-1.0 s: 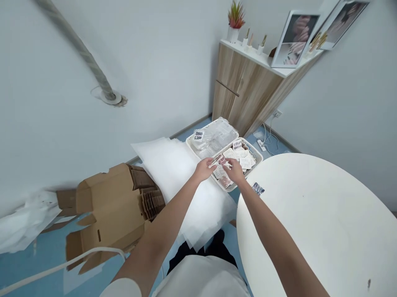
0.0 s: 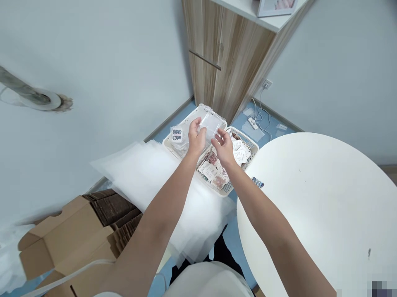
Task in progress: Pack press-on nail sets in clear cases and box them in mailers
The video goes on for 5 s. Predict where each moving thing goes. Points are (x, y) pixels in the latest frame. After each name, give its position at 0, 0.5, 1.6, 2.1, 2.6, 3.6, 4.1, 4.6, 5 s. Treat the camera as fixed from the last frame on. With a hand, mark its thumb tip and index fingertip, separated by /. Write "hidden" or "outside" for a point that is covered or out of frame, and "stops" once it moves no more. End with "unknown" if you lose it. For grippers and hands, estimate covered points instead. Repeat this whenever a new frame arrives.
clear hinged plastic case: (210, 126) (242, 207) (311, 278) outside outside outside outside (334, 285) (307, 268)
left hand: (205, 128)/(202, 119) (243, 224)/(234, 210) outside/(324, 286) outside outside outside outside outside outside/(313, 284)
right hand: (213, 139)/(219, 130) (266, 234)/(265, 218) outside outside outside outside outside outside/(370, 294) outside/(336, 294)

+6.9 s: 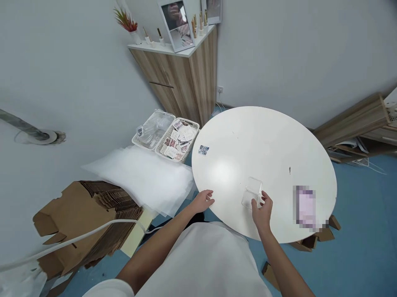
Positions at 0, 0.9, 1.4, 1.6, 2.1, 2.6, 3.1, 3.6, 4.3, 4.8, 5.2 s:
clear hinged plastic case: (252, 193) (252, 192) (252, 192) (252, 192) (252, 192) (252, 192) (252, 192) (252, 192) (256, 199) (263, 204) (260, 207)
card of dark blue press-on nails: (203, 150) (203, 150) (204, 151) (204, 152) (209, 163) (243, 202) (252, 199) (251, 198) (255, 205) (261, 210) (260, 208)
left hand: (214, 200)/(213, 193) (174, 185)/(176, 178) (198, 158)/(197, 144) (199, 157)/(201, 147) (203, 168)/(206, 155) (235, 206)/(242, 193) (245, 205)/(249, 193) (243, 204)/(246, 190) (249, 203)/(247, 199) (255, 206)/(252, 201) (254, 204)/(251, 199)
right hand: (254, 200)/(262, 192) (192, 172)/(192, 164) (206, 158)/(211, 148) (207, 158)/(209, 149) (212, 171)/(217, 159) (246, 212)/(252, 197) (255, 210)/(258, 196) (254, 211)/(258, 196) (264, 213)/(263, 201) (275, 200)/(267, 195) (274, 205)/(268, 197)

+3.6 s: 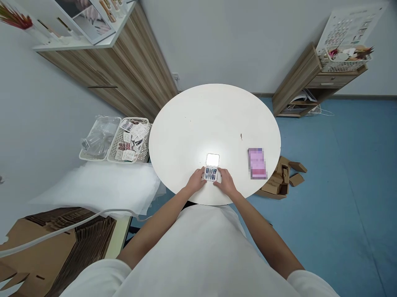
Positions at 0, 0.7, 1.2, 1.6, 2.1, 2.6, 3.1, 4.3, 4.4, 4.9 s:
clear hinged plastic case: (212, 167) (211, 173) (215, 175) (212, 178) (212, 177) (214, 177) (213, 176) (158, 151) (158, 149) (157, 144)
card of dark blue press-on nails: (211, 173) (211, 178) (214, 181) (212, 179) (212, 177) (214, 177) (213, 176) (158, 151) (158, 149) hidden
left hand: (205, 181)/(206, 168) (205, 178)/(205, 175) (207, 179)/(208, 176) (206, 178)/(206, 174) (205, 177)/(206, 174) (209, 183)/(209, 184) (206, 180)/(209, 178) (153, 155)/(154, 152) (153, 152)/(154, 150) (153, 148)/(154, 145)
right hand: (215, 183)/(217, 169) (218, 182)/(219, 172) (223, 168)/(219, 166) (221, 172)/(218, 168) (220, 179)/(220, 171) (219, 181)/(221, 171) (218, 180)/(222, 170) (161, 156)/(165, 149) (160, 154)/(165, 147) (160, 150)/(165, 143)

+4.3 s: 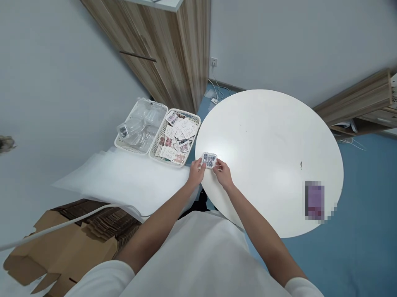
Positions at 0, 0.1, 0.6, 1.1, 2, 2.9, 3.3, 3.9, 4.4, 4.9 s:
clear hinged plastic case: (209, 160) (209, 157) (208, 150) stops
card of dark blue press-on nails: (209, 160) (209, 157) hidden hidden (208, 150) stops
white foam wrapping sheet: hidden hidden hidden hidden (169, 188) (169, 188) (166, 189) (153, 187) (186, 183) (236, 187)
left hand: (204, 163)/(202, 158) (204, 160)/(202, 155) (204, 155)/(202, 149) (203, 156)/(201, 150) (174, 209)/(166, 200) (165, 206)/(157, 195) (168, 211)/(161, 199) (154, 206)/(151, 202) (169, 195)/(161, 187) (223, 188)/(215, 173)
right hand: (214, 168)/(216, 159) (212, 164)/(215, 156) (211, 159)/(215, 150) (210, 162)/(215, 152) (182, 195)/(178, 188) (164, 183)/(164, 183) (157, 179)/(165, 166) (142, 186)/(139, 166) (201, 200)/(209, 183) (259, 222)/(256, 213)

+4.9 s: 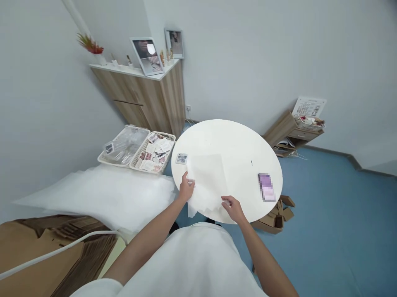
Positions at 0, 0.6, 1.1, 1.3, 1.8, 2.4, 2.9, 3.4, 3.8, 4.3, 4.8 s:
clear hinged plastic case: (182, 158) (182, 158) (182, 158) (182, 158) (182, 158) (186, 158) (220, 182) (229, 186) (235, 189) stops
card of dark blue press-on nails: (182, 158) (182, 158) (182, 158) (182, 158) (182, 158) (187, 160) (220, 185) (222, 189) (223, 191) (225, 195) hidden
white foam wrapping sheet: (207, 184) (223, 190) (223, 185) (223, 185) (223, 185) (223, 185) (223, 185) (223, 185) (223, 185) (224, 185) (222, 181)
left hand: (194, 183)/(187, 172) (214, 181)/(207, 170) (218, 193)/(217, 185) (217, 193)/(217, 184) (188, 169)/(182, 161) (184, 167)/(183, 162) (213, 193)/(217, 186) (218, 199)/(220, 190) (217, 209)/(216, 200) (215, 203)/(218, 204) (213, 194)/(212, 196)
right hand: (224, 203)/(221, 198) (239, 210)/(238, 201) (234, 200)/(230, 193) (234, 199)/(231, 194) (207, 177)/(207, 172) (189, 170)/(192, 161) (228, 197)/(226, 189) (231, 201)/(229, 192) (227, 205)/(227, 204) (229, 210)/(229, 204) (233, 197)/(233, 201)

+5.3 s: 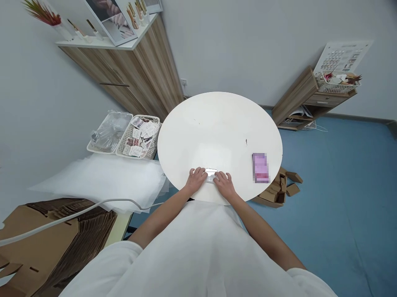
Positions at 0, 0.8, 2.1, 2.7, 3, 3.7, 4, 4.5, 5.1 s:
clear hinged plastic case: (211, 176) (211, 184) hidden hidden hidden hidden hidden hidden hidden
white foam wrapping sheet: (213, 164) (212, 171) (211, 174) (209, 175) (214, 176) (210, 178) (210, 180) (211, 173) (215, 170)
left hand: (200, 178)/(207, 177) (207, 190)/(207, 186) (208, 182)/(209, 178) (202, 174)/(203, 171) (202, 176)/(204, 171) (204, 188)/(208, 180) (205, 190)/(208, 183) (206, 170)/(207, 170) (205, 176)/(210, 167)
right hand: (219, 182)/(213, 182) (212, 190)/(214, 186) (217, 181)/(215, 179) (217, 175)/(216, 173) (229, 176)/(228, 170) (215, 189)/(214, 180) (214, 191)/(215, 183) (216, 172)/(217, 172) (224, 171)/(228, 162)

